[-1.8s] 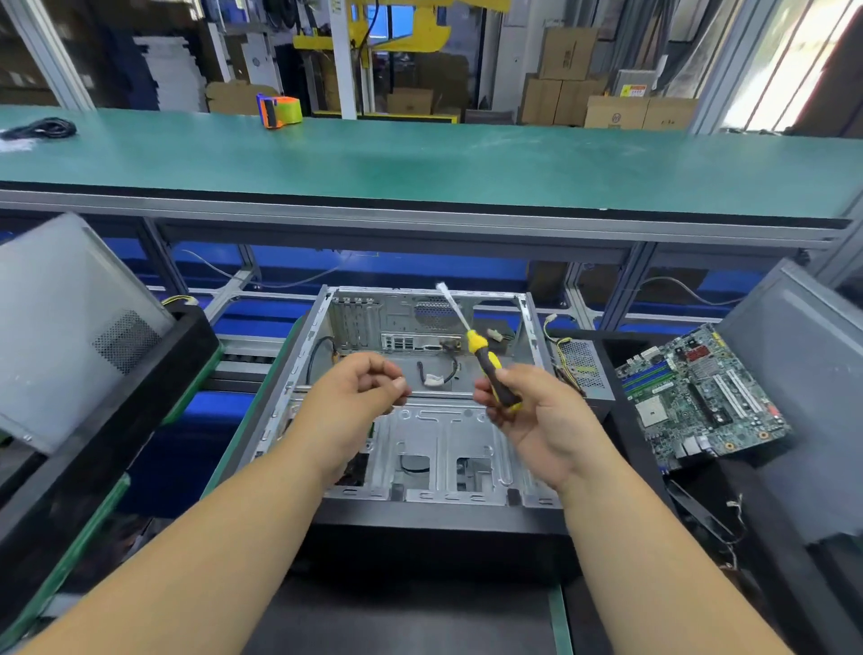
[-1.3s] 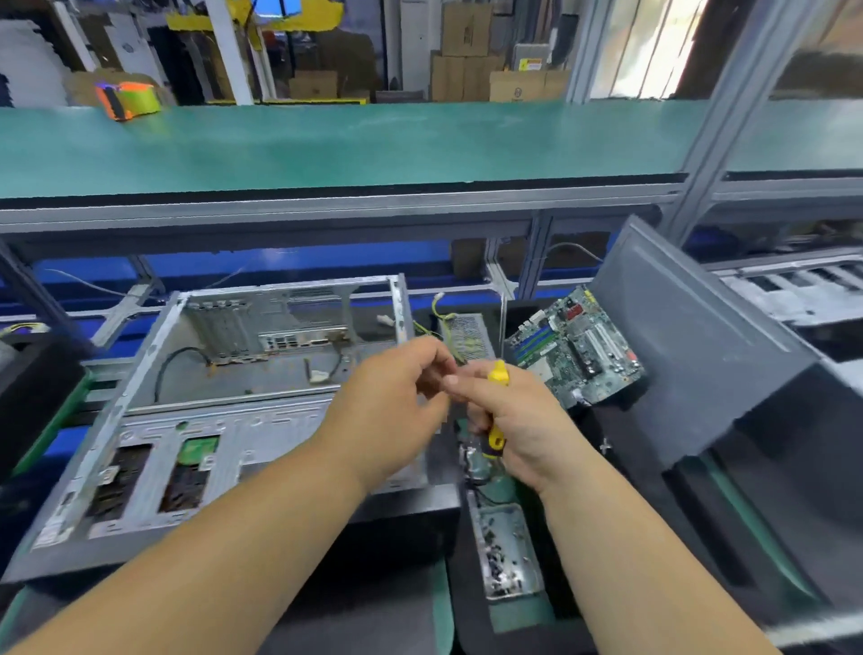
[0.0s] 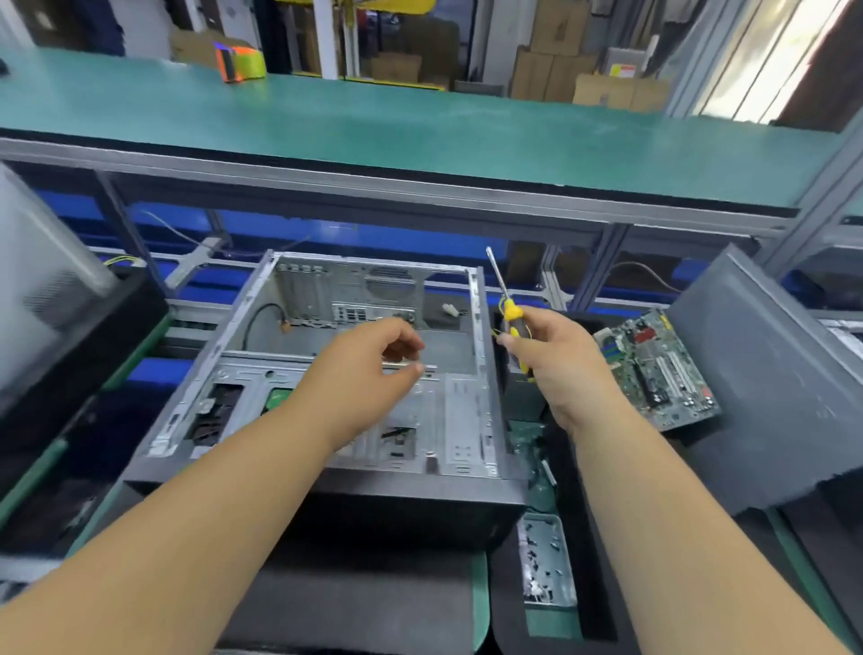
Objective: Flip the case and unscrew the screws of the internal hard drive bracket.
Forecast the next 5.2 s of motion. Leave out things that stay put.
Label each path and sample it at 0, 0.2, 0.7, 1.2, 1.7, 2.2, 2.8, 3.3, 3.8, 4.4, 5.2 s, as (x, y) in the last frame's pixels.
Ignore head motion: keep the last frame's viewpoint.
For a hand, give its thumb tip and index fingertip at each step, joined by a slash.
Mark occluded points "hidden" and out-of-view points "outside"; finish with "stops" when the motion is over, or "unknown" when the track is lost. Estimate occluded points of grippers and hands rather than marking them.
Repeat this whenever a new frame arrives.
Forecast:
yellow and black screwdriver: (511, 313) (423, 297) (294, 314) (232, 328) (203, 317) (206, 316) (185, 310) (189, 310) (185, 312) (164, 316) (195, 324)
left hand: (420, 366)/(423, 353) (345, 348)/(347, 333) (217, 391)/(214, 363) (194, 382)/(197, 358) (196, 379)/(199, 355) (208, 378)/(213, 353) (238, 360)/(243, 346) (228, 355)/(228, 357) (227, 356)/(226, 358) (228, 354)/(227, 354) (227, 357)/(232, 351)
right hand: (502, 334)/(497, 315) (421, 311)/(436, 296) (300, 315)/(302, 307) (225, 308)/(250, 317) (189, 296)/(220, 304) (190, 303)/(224, 304) (169, 285)/(188, 279) (172, 285)/(194, 278) (171, 288)/(187, 284) (153, 303)/(152, 293) (179, 260)/(208, 247)

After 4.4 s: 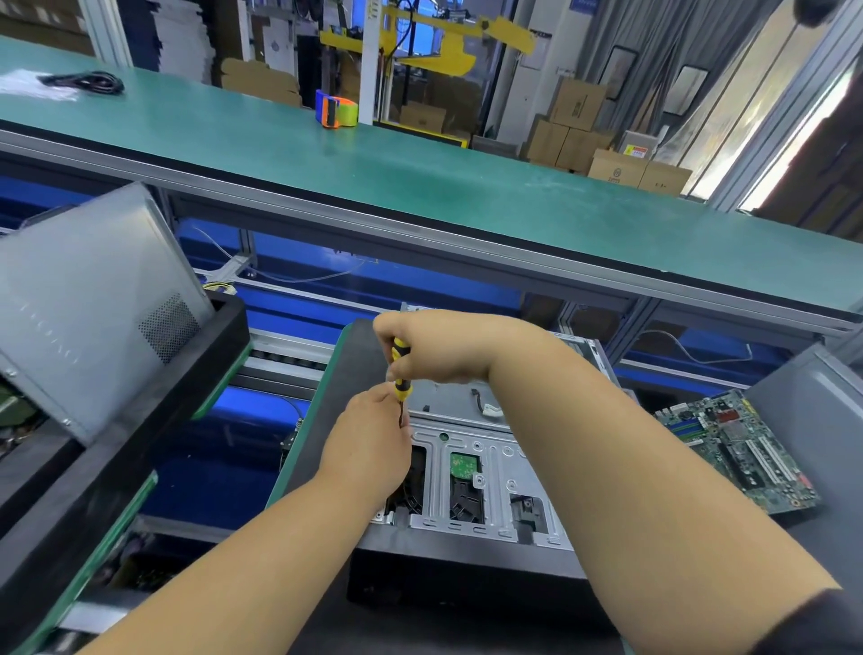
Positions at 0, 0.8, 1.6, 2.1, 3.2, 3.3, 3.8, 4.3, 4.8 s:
yellow and black screwdriver: (402, 382) (405, 387) (400, 386) (414, 372) (414, 377) (419, 379) (410, 388) (410, 383) (415, 365)
left hand: (410, 414)/(408, 414) (406, 417)/(409, 410) (408, 415)/(405, 414) (408, 415)/(408, 409) (418, 391)/(427, 373) (414, 378)/(429, 354) (426, 382)/(434, 372) (425, 383)/(422, 373) (426, 378)/(418, 375)
right hand: (390, 368)/(395, 360) (405, 326)/(418, 312) (384, 342)/(402, 347) (395, 335)/(418, 340) (404, 354)/(407, 353) (407, 353)/(413, 351) (401, 343)/(423, 334) (399, 348)/(411, 344) (402, 347)/(419, 340)

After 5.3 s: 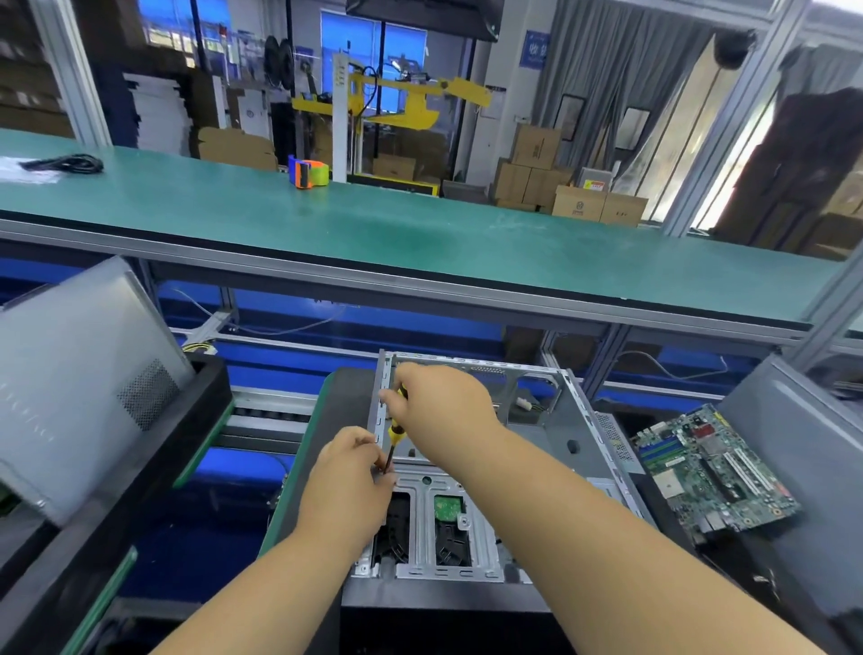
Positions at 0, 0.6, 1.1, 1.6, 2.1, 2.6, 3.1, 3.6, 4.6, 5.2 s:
left hand: (392, 470)/(388, 473) (390, 464)/(385, 468) (406, 475)/(386, 462) (404, 452)/(400, 447) (402, 421)/(411, 408) (403, 415)/(412, 408) (413, 424)/(408, 420) (398, 483)/(388, 462) stops
right hand: (379, 386)/(405, 394) (384, 402)/(378, 405) (377, 403)/(390, 400) (384, 401)/(390, 398) (374, 384)/(402, 378) (383, 387)/(389, 387) (377, 379)/(411, 382) (392, 382)/(412, 386) (381, 400)/(410, 394) (372, 392)/(394, 395)

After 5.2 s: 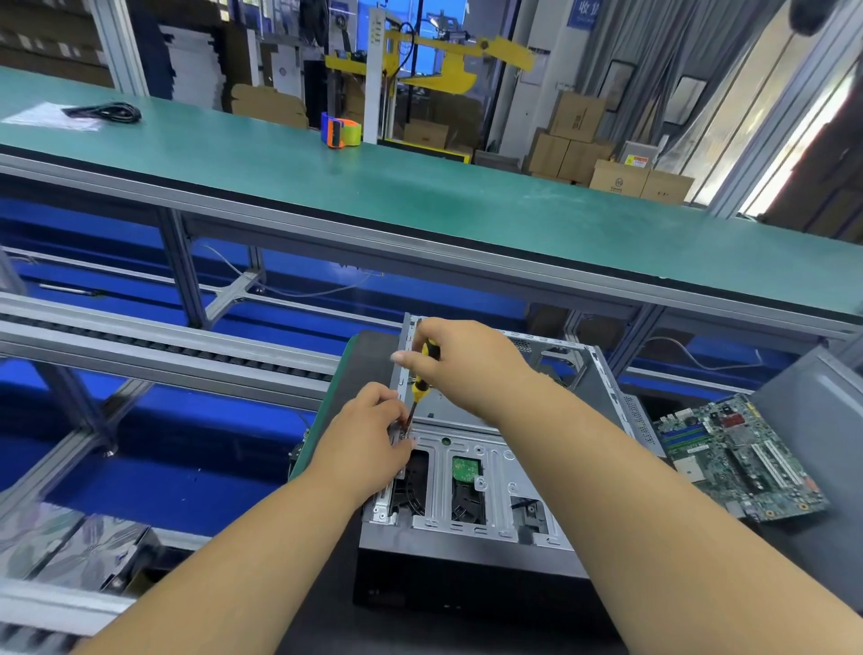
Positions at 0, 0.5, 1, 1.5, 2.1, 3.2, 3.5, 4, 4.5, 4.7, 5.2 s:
right hand: (398, 349)/(420, 354) (411, 352)/(415, 344) (429, 351)/(421, 357) (410, 354)/(426, 346) (421, 355)/(414, 359) (413, 351)/(422, 344) (421, 356)/(424, 357) (420, 353)/(426, 356) (423, 354)/(420, 346) (423, 357)/(422, 349) (406, 350)/(423, 354)

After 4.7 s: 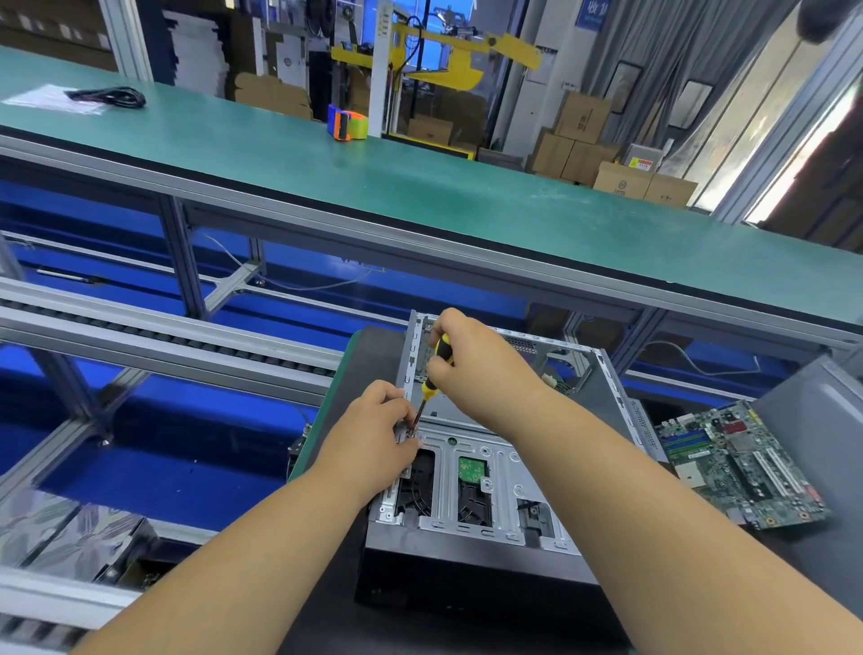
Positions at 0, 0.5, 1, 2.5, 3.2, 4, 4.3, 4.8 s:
yellow and black screwdriver: (430, 382) (432, 384) (429, 387) (439, 381) (538, 366) (840, 532) (861, 546) (760, 489)
left hand: (421, 438)/(415, 425) (423, 438)/(416, 426) (422, 436)/(415, 424) (417, 423)/(412, 417) (460, 405)/(466, 406) (742, 583)/(738, 580) (751, 575)/(733, 568) (683, 518)/(696, 522)
right hand: (434, 356)/(433, 348) (416, 348)/(433, 353) (419, 354)/(436, 353) (452, 356)/(444, 347) (563, 333)/(575, 344) outside/(852, 543) outside (802, 486)/(784, 489)

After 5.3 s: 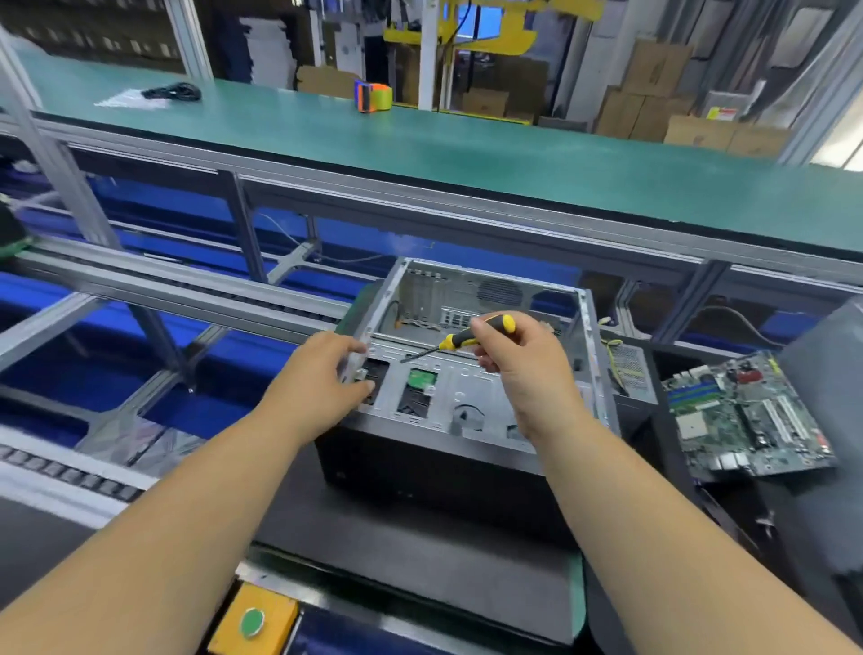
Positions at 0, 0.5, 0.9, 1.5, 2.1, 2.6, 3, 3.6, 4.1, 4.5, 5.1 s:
yellow and black screwdriver: (457, 339) (383, 334) (374, 318) (369, 319) (366, 321) (364, 312) (368, 315) (365, 317) (369, 318) (366, 316) (362, 321)
left hand: (371, 384)/(366, 347) (338, 384)/(358, 358) (355, 370)/(367, 346) (387, 369)/(374, 350) (363, 318)/(376, 307) (365, 326)/(367, 310) (364, 327)/(380, 320) (376, 329)/(380, 343) (377, 329)/(385, 335) (369, 327)/(378, 334) (386, 361)/(380, 329)
right hand: (473, 320)/(472, 327) (389, 310)/(394, 326) (373, 298)/(381, 290) (354, 292)/(365, 292) (338, 295)/(358, 293) (351, 293)/(354, 284) (356, 290)/(361, 283) (355, 279)/(368, 281) (363, 294)/(359, 295) (345, 291)/(369, 287) (336, 297)/(361, 291)

